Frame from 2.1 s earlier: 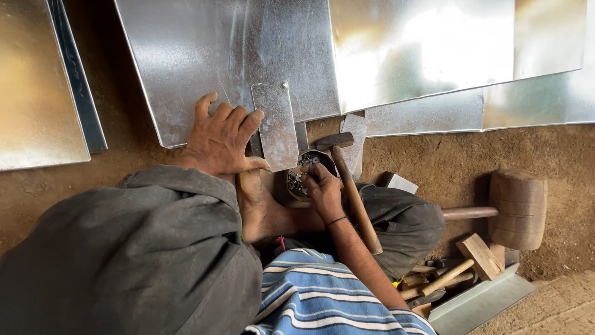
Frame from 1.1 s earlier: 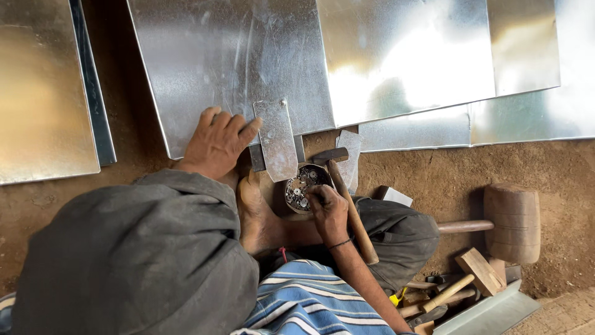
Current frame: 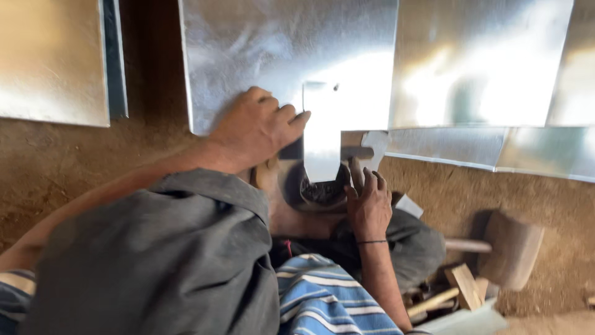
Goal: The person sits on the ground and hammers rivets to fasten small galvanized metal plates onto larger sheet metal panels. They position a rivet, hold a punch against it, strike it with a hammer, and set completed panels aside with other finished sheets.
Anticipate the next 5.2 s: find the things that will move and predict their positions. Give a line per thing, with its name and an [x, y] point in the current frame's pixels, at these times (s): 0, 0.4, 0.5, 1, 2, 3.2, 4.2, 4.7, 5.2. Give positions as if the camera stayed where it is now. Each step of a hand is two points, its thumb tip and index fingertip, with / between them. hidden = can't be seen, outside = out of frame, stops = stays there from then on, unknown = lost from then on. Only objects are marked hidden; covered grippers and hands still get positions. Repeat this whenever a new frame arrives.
steel hammer with wooden handle: [357, 175] [380, 187] [387, 188] [332, 123] [494, 169] [340, 149] [526, 282] [594, 262] [415, 145]
short steel punch: hidden hidden hidden hidden [307, 76] [269, 46] [271, 46] [304, 71] [283, 48]
large creased sheet metal panel: [386, 63] [444, 57] stops
left hand: [281, 126]/[305, 107] [277, 127]/[297, 115] [277, 127]/[296, 116] [277, 127]/[296, 116] [315, 91]/[314, 79] [284, 53]/[274, 45] [284, 52]/[274, 47] [312, 88]/[308, 74] [299, 62]/[293, 53]
right hand: [349, 182]/[363, 165] [375, 207]/[387, 183] [380, 211]/[396, 183] [328, 142]/[339, 108] [443, 226]/[430, 213] [344, 163]/[336, 178] [453, 239]/[418, 225] [510, 255]/[451, 229] [377, 183]/[359, 198]

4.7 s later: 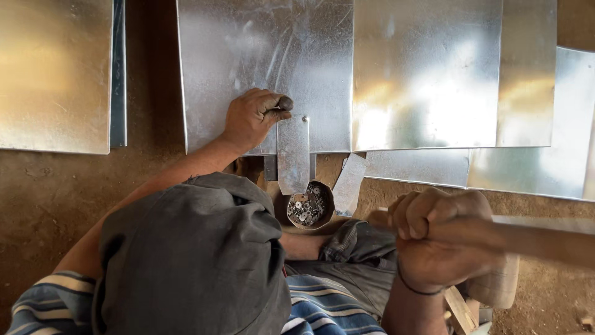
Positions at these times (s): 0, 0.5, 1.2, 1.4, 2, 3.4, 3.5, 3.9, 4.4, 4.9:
steel hammer with wooden handle: [521, 240] [379, 160] [375, 176] [329, 151] [345, 174] [355, 211] [356, 213] [340, 208] [339, 223] [339, 223]
short steel punch: [284, 104] [264, 86] [282, 105] [282, 102] [284, 110] [270, 107] [266, 95] hidden hidden hidden
left hand: [291, 118]/[287, 107] [279, 96]/[274, 90] [290, 113]/[285, 104] [290, 114]/[285, 105] [292, 118]/[287, 108] [275, 109]/[268, 93] [271, 108]/[268, 94] [272, 188]/[280, 150] [278, 193]/[285, 145] [299, 157]/[290, 128]
right hand: [456, 240]/[409, 225] [349, 194]/[336, 210] [347, 205]/[332, 214] [338, 190]/[331, 207] [339, 197]/[332, 212] [344, 237]/[346, 245] [344, 242]/[348, 243] [327, 221]/[346, 189] [305, 164]/[299, 145] [302, 151]/[305, 137]

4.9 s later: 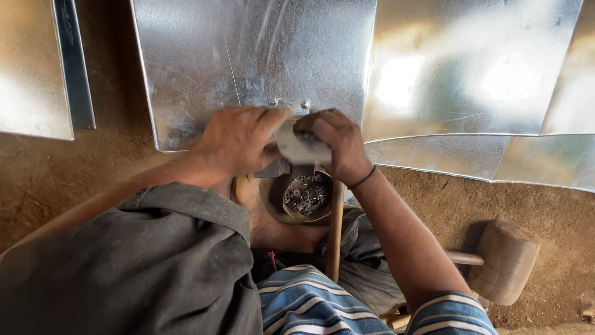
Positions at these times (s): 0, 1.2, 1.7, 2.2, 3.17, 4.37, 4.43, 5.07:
steel hammer with wooden handle: [336, 216] [359, 199] [338, 163] [306, 165] [390, 271] [320, 191] [335, 188] [354, 216]
small galvanized plate with tapered end: [299, 141] [294, 74] [293, 77] [291, 76] [296, 77] [301, 76] [299, 75] [288, 74]
left hand: [293, 150]/[284, 112] [342, 14]/outside [333, 11]/[335, 9] [328, 12]/[330, 14] [311, 49]/[303, 32] [314, 46]/[303, 37] [313, 45]/[302, 36] [213, 73]/[199, 61]
right hand: [296, 143]/[301, 126] [362, 225]/[343, 225] [332, 180]/[322, 193] [306, 186]/[306, 194] [353, 193]/[358, 204] [332, 186]/[327, 198] [345, 185]/[336, 196] [345, 219]/[355, 207]

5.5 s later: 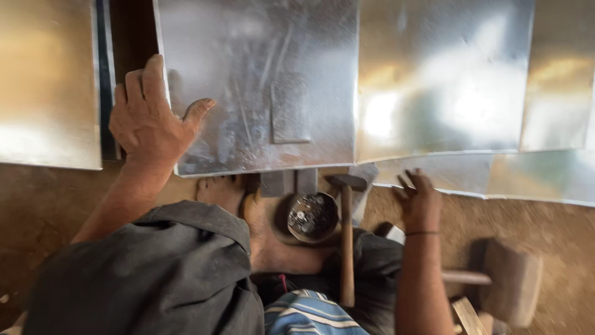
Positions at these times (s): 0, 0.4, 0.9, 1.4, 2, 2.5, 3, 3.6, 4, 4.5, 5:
steel hammer with wooden handle: [347, 228] [347, 228] [347, 228] [347, 228] [347, 228] [347, 228] [364, 239] [301, 187] [303, 183] [294, 164] [293, 161]
large creased sheet metal panel: [372, 82] [354, 52] [226, 57] [206, 74] [168, 61] [158, 75] [187, 86] [194, 104] [192, 102] [195, 106] [189, 100]
left hand: [205, 103]/[170, 81] [159, 94]/[154, 115] unknown
right hand: [421, 172]/[414, 166] [430, 143]/[422, 146] [332, 172]/[329, 169] [412, 149]/[408, 159] [396, 115]/[385, 121] [358, 188]/[368, 184] [360, 239]/[368, 208] [300, 204]/[305, 175] [303, 199]/[310, 171] [296, 183]/[305, 153] [294, 177]/[301, 148]

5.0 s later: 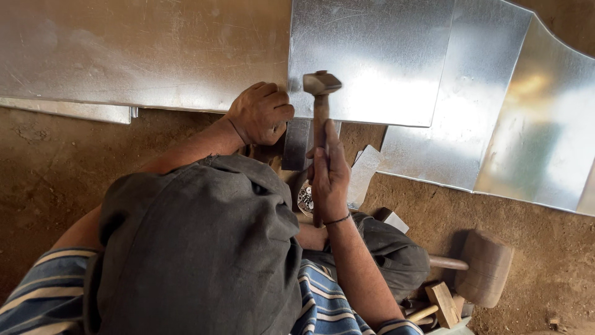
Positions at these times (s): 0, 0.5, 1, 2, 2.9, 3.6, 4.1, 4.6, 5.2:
steel hammer with wooden handle: [321, 132] [323, 143] [334, 151] [365, 205] [357, 196] stops
large creased sheet metal panel: [223, 56] [225, 57] [230, 60] [250, 62] [304, 50] [494, 69] stops
small galvanized plate with tapered end: [363, 174] [363, 174] [363, 174] [363, 174] [381, 176] [401, 166] [386, 145] [381, 172] [355, 182]
left hand: [281, 119]/[284, 116] [282, 118]/[284, 116] [282, 117]/[286, 114] [250, 115]/[248, 116] [280, 131]/[274, 120] [397, 147]/[375, 112] [375, 129]/[347, 98] [373, 163]/[340, 143] [359, 171]/[330, 157]
right hand: [319, 148]/[330, 120] [322, 160]/[331, 133] [329, 167]/[340, 141] [356, 208]/[370, 189] [357, 175]/[401, 173] [402, 185]/[389, 172] [383, 169]/[378, 172] [392, 186]/[383, 184] [374, 187]/[372, 194]

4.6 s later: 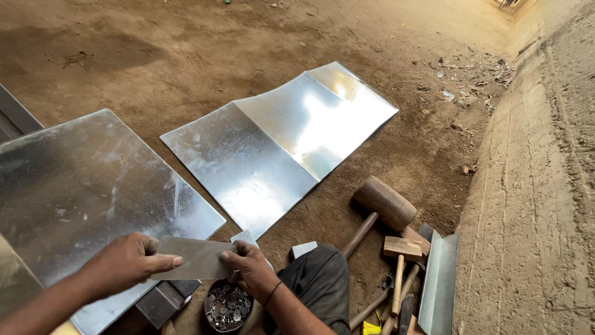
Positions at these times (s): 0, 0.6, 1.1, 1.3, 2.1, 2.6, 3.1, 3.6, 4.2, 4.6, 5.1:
small galvanized plate with tapered end: [192, 259] [189, 281] [191, 261] [199, 263] [186, 301] [164, 290] [142, 282] [142, 291] [140, 288] [144, 286] [145, 285]
left hand: [179, 262]/[155, 275] [179, 274]/[163, 287] [180, 271]/[167, 282] [184, 276]/[157, 290] [150, 296]/[147, 289] [84, 263]/[76, 261] [134, 309]/[127, 311] [146, 302]/[139, 318] [114, 316]/[133, 287] stops
right hand: [222, 253]/[224, 257] [221, 264]/[231, 268] [223, 261]/[233, 260] [222, 261]/[232, 261] [226, 289]/[216, 284] [199, 300]/[195, 295] [186, 296]/[184, 289] [181, 302]/[180, 283] [180, 300]/[179, 280] stops

